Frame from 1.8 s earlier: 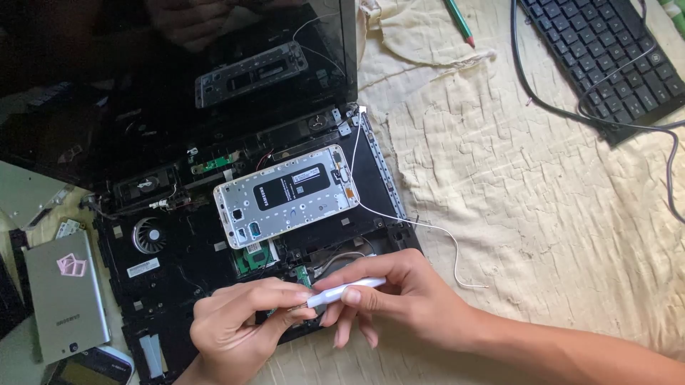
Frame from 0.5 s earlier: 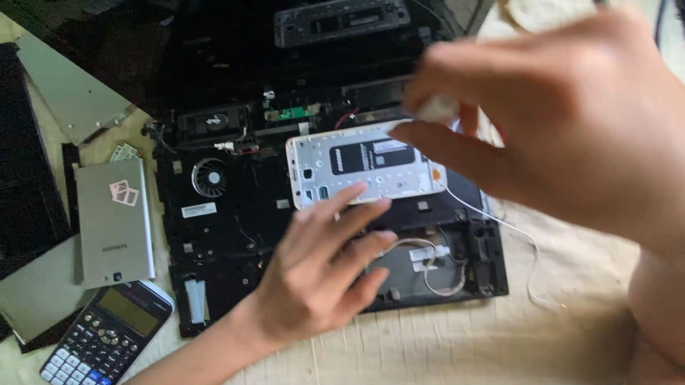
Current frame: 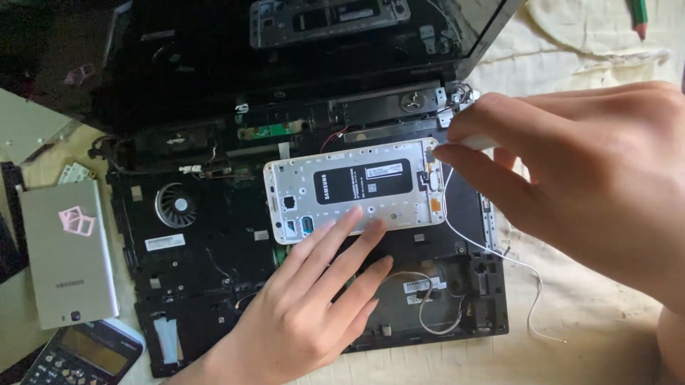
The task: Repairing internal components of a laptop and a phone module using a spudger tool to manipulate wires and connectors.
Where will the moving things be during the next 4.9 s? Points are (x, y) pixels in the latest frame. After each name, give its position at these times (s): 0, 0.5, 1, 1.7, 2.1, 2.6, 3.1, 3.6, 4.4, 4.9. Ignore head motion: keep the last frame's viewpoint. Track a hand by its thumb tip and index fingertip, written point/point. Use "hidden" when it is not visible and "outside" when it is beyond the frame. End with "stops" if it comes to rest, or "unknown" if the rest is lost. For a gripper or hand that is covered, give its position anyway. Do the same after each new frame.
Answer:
small white screwdriver: (474, 142) (473, 135) (470, 134) (418, 123) hidden hidden hidden hidden hidden hidden
right hand: (439, 138)/(473, 158) (443, 135)/(476, 148) (444, 137)/(485, 146) (408, 126)/(475, 143) (411, 106)/(451, 123) (427, 133)/(438, 124) (426, 135)/(437, 126) (435, 143)/(434, 125) (422, 129)/(443, 123) (418, 135)/(443, 128)

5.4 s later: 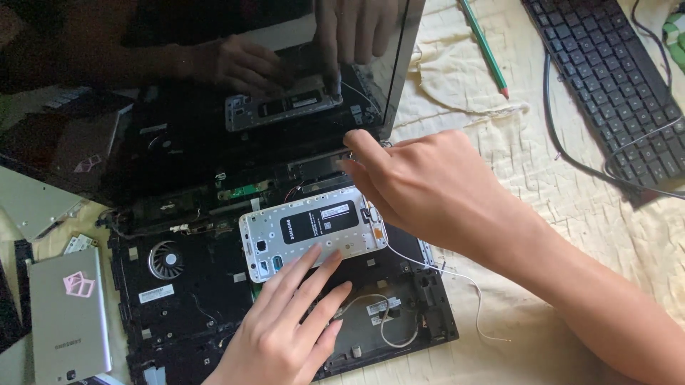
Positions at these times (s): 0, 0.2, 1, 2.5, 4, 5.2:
right hand: (347, 169)/(365, 155) (365, 181)/(353, 169) (369, 179)/(367, 174) (382, 178)/(382, 186) (368, 182)/(377, 179) (402, 178)/(381, 186)

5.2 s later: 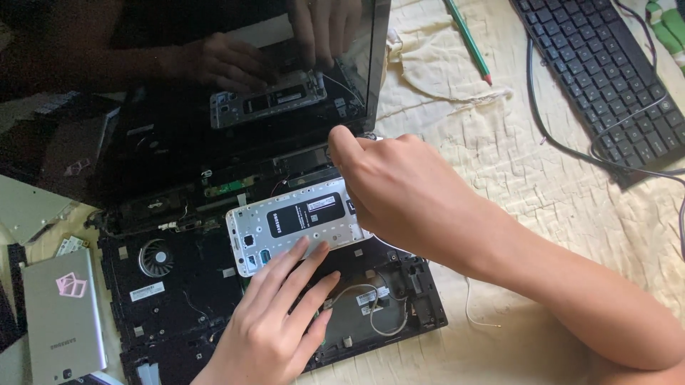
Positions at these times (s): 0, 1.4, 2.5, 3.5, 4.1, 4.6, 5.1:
small white screwdriver: hidden hidden hidden hidden (335, 308) (337, 297) (362, 279)
left hand: (330, 309)/(336, 276) (330, 310)/(336, 276) (330, 313)/(337, 279) (333, 310)/(339, 279) (276, 297)/(276, 286) (265, 287)/(274, 276) (254, 292)/(264, 282)
right hand: (381, 169)/(360, 177) (347, 158)/(342, 145) (490, 314)/(500, 355) unknown

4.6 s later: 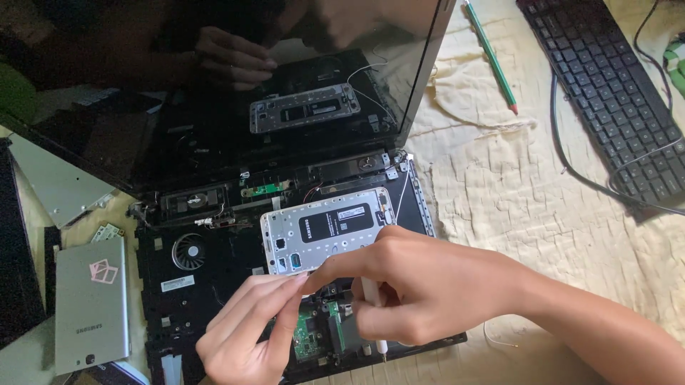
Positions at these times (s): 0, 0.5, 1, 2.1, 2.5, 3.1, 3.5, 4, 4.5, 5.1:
small white screwdriver: (374, 303) (399, 287) (426, 271) hidden hidden (417, 146) (409, 140) (408, 143) stops
left hand: (299, 289)/(308, 279) (291, 292)/(299, 284) (308, 292)/(308, 289) (335, 312)/(330, 310) (320, 315)/(312, 327) (341, 334)/(336, 325) (339, 333)/(337, 334) (341, 317)/(344, 315) (343, 316)/(344, 315) (347, 320)/(344, 320)
right hand: (371, 312)/(296, 303) outside/(289, 299) (400, 303)/(349, 194) (418, 220)/(379, 127) (422, 210)/(384, 119) (405, 166)/(386, 143) (403, 152)/(392, 145) (401, 156)/(390, 147) (401, 154)/(388, 144) (400, 157)/(389, 150)

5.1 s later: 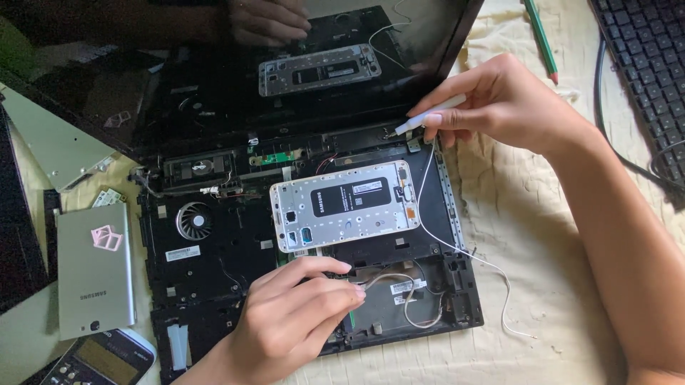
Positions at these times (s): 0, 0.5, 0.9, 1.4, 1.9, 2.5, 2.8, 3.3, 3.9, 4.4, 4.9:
small white screwdriver: (430, 114) (432, 116) (435, 111) (431, 115) (431, 117) (433, 115) (431, 114) (431, 116) (431, 118) (432, 118) (392, 168)
left hand: (359, 299)/(357, 299) (356, 297)/(355, 298) (360, 301)/(355, 302) (365, 305)/(353, 305) (366, 306)/(354, 305) (366, 307)/(355, 304) (366, 307)/(355, 304) (365, 309)/(353, 304) (365, 310)/(354, 304) (364, 309)/(353, 302) (344, 288)/(354, 285)
right hand: (424, 127)/(410, 119) (426, 127)/(412, 121) (430, 121)/(417, 118) (426, 126)/(413, 118) (426, 122)/(415, 121) (426, 112)/(433, 135) (425, 113)/(422, 124) (423, 112)/(444, 145) (422, 113)/(453, 149) (423, 110)/(457, 146) (394, 160)/(408, 188)

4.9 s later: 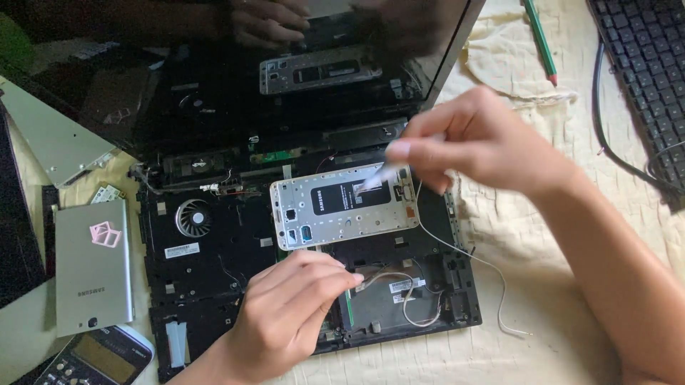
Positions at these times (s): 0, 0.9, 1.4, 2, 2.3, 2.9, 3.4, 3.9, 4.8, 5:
small white screwdriver: (394, 165) (344, 262) (347, 260) (337, 273) (334, 276) (329, 273) (324, 273) (332, 272) hidden hidden
left hand: (345, 284)/(355, 281) (329, 276)/(333, 277) (312, 270)/(331, 271) (331, 277)/(329, 264) (332, 278)/(327, 267) (329, 275)/(325, 262) (322, 277)/(320, 275) (344, 289)/(329, 260) (339, 282)/(339, 273) (337, 283)/(339, 273)
right hand: (396, 156)/(409, 184) (350, 258)/(371, 259) (355, 261)/(381, 258) (345, 279)/(355, 277) (340, 289)/(351, 283) (333, 285)/(352, 285) (325, 290)/(364, 292) (336, 287)/(372, 289) (419, 230)/(441, 243) (428, 224)/(441, 243)

